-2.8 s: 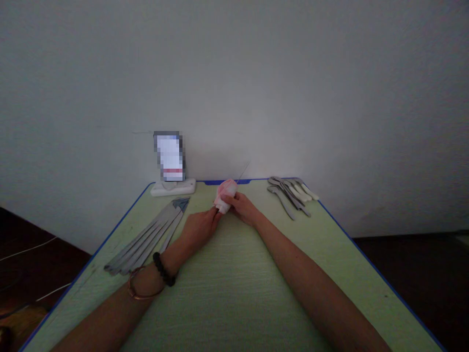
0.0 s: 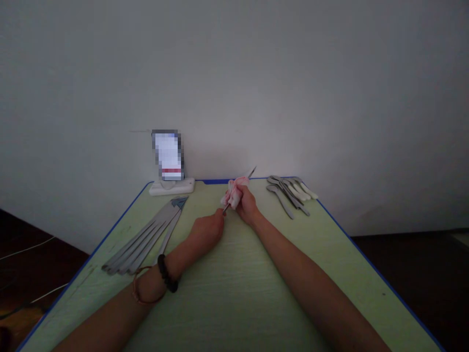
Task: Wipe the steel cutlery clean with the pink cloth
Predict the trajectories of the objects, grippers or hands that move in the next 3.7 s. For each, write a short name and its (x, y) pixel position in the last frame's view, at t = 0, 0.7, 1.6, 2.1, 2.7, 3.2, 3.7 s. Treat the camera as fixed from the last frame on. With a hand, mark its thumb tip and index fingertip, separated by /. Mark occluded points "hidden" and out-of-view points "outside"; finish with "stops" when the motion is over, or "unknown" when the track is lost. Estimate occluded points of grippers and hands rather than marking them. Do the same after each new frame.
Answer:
pink and white cloth: (234, 192) (232, 194) (241, 191) (256, 188) (241, 193) stops
steel table knife: (232, 201) (229, 206) (235, 207) (240, 210) (233, 210) stops
left hand: (222, 218)/(222, 217) (225, 219)/(220, 225) (228, 223)/(220, 230) (230, 227)/(222, 233) (227, 224)/(219, 231) stops
right hand: (236, 185)/(230, 184) (234, 186)/(227, 190) (244, 183)/(238, 189) (258, 180)/(254, 183) (245, 186)/(238, 192) (245, 182)/(240, 187) (247, 183)/(240, 188)

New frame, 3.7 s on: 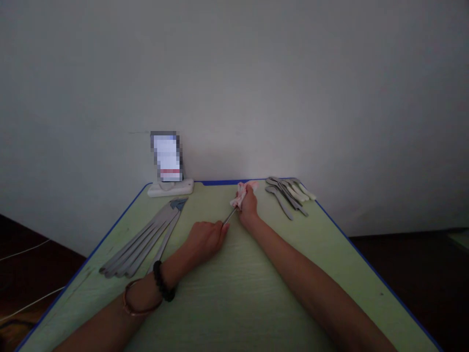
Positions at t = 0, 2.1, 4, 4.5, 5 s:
pink and white cloth: (242, 194) hidden (227, 199) (226, 199) (231, 197)
steel table knife: (234, 211) (227, 207) stops

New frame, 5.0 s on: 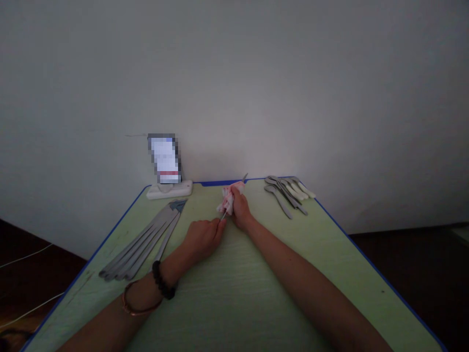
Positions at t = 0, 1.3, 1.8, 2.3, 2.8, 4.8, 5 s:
pink and white cloth: (230, 198) (232, 198) (236, 197) (229, 202) (226, 197) (250, 188) (236, 194)
right hand: (232, 185)/(226, 196) (237, 185)/(229, 191) (242, 182)/(232, 187) (236, 185)/(226, 197) (227, 190)/(222, 200) (256, 175)/(248, 181) (242, 182)/(232, 196)

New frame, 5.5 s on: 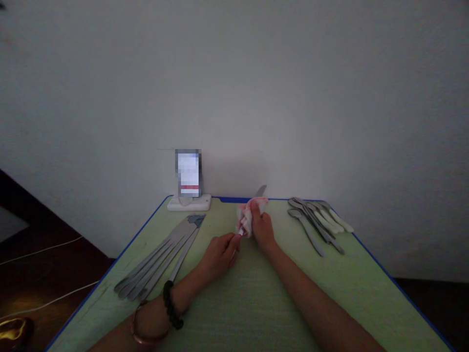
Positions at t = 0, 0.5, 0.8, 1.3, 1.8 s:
pink and white cloth: (247, 216) (249, 211) (252, 217) (252, 212) (243, 206)
steel table knife: (247, 221) (252, 218) (257, 222) (253, 208) (227, 186)
left hand: (241, 235)/(238, 253) (223, 211)/(222, 224) (213, 163)/(221, 166) (217, 153)/(212, 170) (185, 149)/(182, 167)
right hand: (254, 199)/(248, 219) (245, 196)/(245, 214) (243, 203)/(251, 221) (240, 204)/(248, 216) (238, 191)/(235, 207)

